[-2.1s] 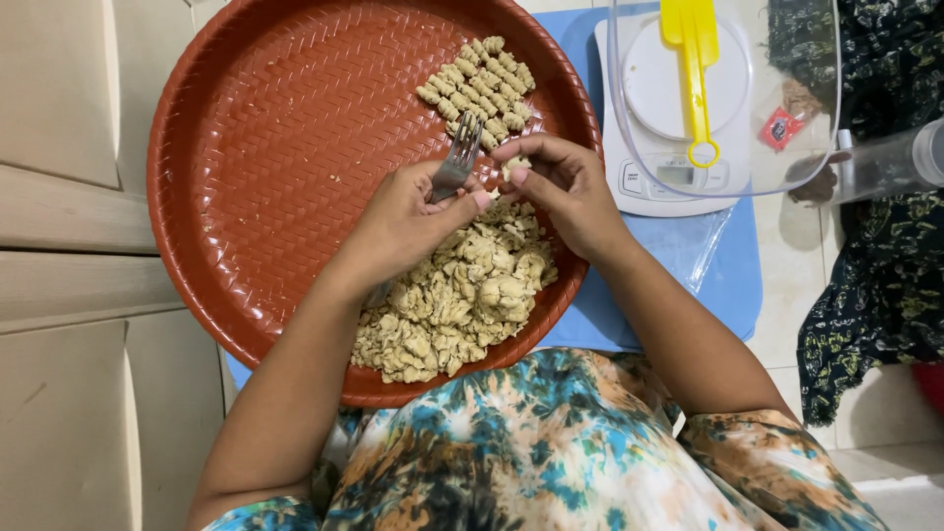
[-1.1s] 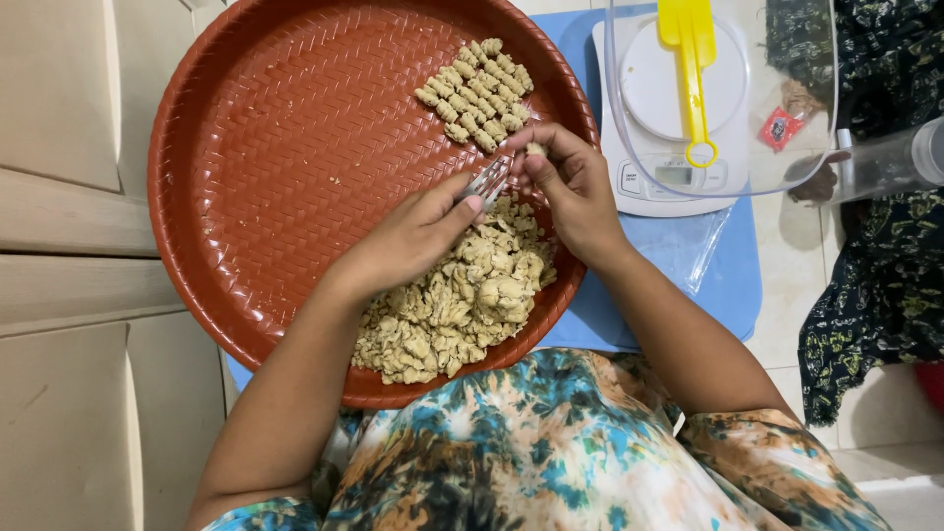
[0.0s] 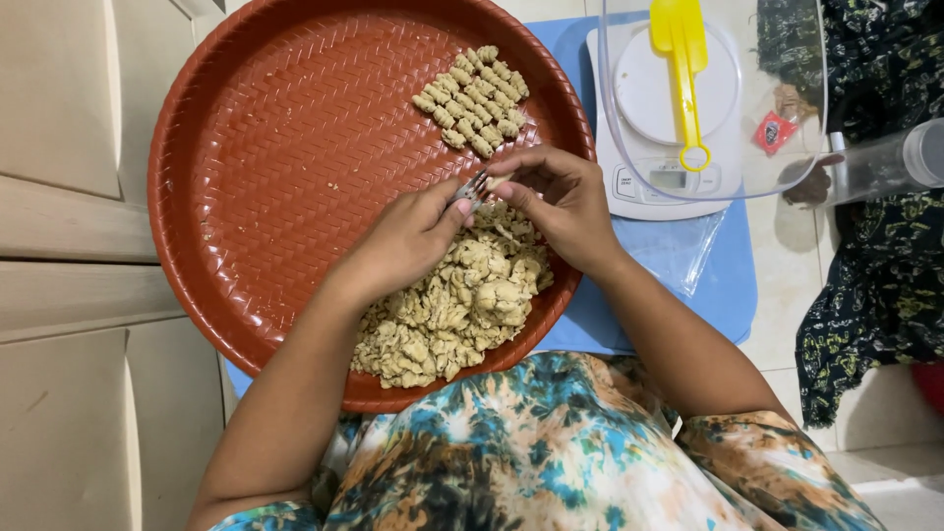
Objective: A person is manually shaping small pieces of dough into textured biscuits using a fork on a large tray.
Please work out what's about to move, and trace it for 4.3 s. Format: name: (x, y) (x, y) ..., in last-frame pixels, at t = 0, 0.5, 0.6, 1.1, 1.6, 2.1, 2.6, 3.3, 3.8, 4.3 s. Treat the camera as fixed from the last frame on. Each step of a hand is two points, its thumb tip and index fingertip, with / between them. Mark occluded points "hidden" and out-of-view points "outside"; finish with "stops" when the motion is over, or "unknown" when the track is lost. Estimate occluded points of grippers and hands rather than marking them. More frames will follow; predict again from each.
metal fork: (463, 198) (461, 199) (460, 195) (457, 206) (474, 207) (475, 217) (467, 214) stops
small piece of dough: (497, 184) (481, 193) (480, 194) (478, 197) (495, 202) (497, 209) (492, 204) (498, 181) (499, 187) (490, 190)
left hand: (469, 226)/(466, 235) (459, 223)/(472, 231) (467, 221)/(472, 224) (480, 220)/(481, 230) (485, 222)/(468, 249) (488, 224)/(479, 254) (478, 218)/(465, 257) (480, 207)/(473, 243) (481, 224)/(475, 249) (483, 223)/(471, 253)
right hand: (491, 182)/(492, 162) (480, 197)/(473, 183) (481, 197)/(474, 185) (484, 195)/(480, 183) (481, 210)/(486, 190) (497, 174)/(497, 202) (498, 177)/(497, 193) (488, 189)/(493, 162) (489, 194)/(494, 151) (500, 179)/(501, 146)

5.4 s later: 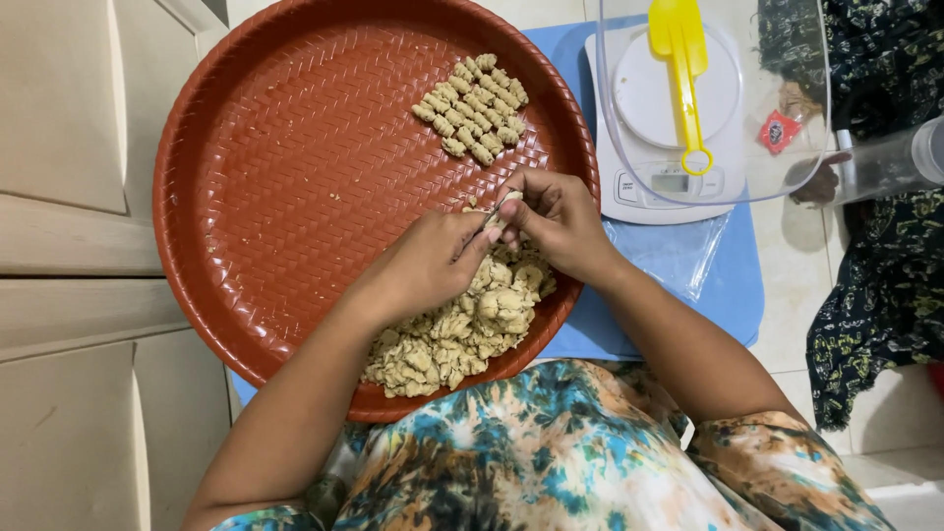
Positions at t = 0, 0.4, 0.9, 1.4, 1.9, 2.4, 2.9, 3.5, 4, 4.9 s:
metal fork: (475, 230) (464, 225) (461, 238) (453, 226) (444, 237) (439, 229) hidden hidden (477, 232) hidden
small piece of dough: (503, 211) (491, 212) (499, 219) (498, 203) (498, 219) (488, 201) (496, 195) (496, 191) (502, 201) (501, 211)
left hand: (482, 250)/(470, 275) (476, 234)/(465, 269) (491, 225)/(456, 277) (490, 212)/(448, 266) (503, 219)/(452, 268) (477, 212)/(447, 258) (484, 227)/(490, 247) (484, 226)/(493, 249) (498, 232)/(490, 257) (494, 238)/(490, 270)
right hand: (495, 203)/(493, 206) (497, 191)/(494, 193) (506, 192)/(499, 209) (517, 166)/(496, 177) (500, 208)/(503, 210) (503, 195)/(512, 191) (481, 218)/(491, 199) (491, 204)/(501, 190) (504, 195)/(502, 202) (499, 190)/(500, 187)

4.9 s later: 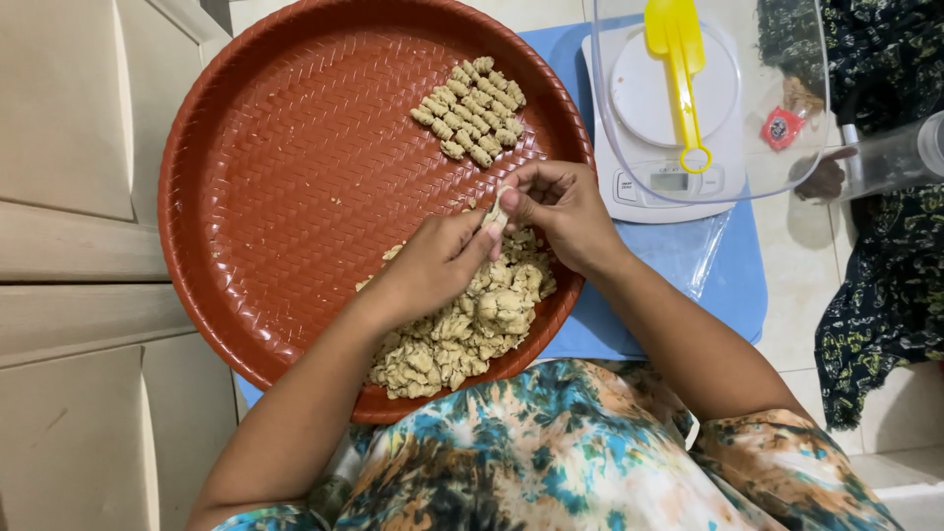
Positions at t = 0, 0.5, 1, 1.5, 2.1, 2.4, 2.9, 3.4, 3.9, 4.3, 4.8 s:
small piece of dough: (497, 212) (498, 208) (491, 195) (493, 198) (493, 197) stops
left hand: (490, 238)/(487, 271) (490, 215)/(486, 268) (473, 195)/(487, 268) (477, 180)/(501, 266) (469, 194)/(497, 271) stops
right hand: (495, 192)/(497, 188) (502, 181)/(499, 177) (476, 231)/(484, 192) (481, 226)/(480, 207) (480, 220)/(494, 198) (485, 205)/(500, 186) (488, 200)/(511, 172) (484, 210)/(499, 185) (487, 200)/(493, 185) (498, 190)/(494, 189) (488, 196)/(496, 176)

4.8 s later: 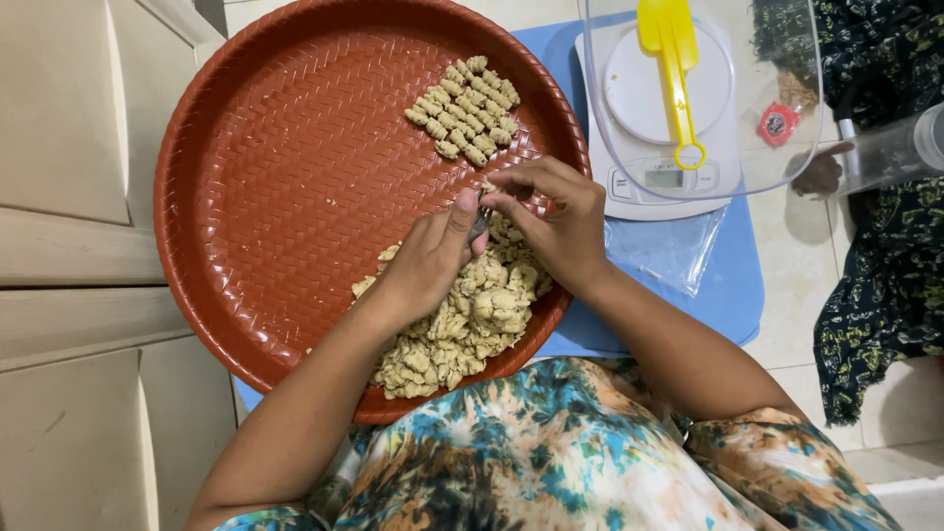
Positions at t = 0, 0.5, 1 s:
right hand: (482, 196)/(489, 176) (480, 191)/(487, 168) (492, 175)/(469, 167)

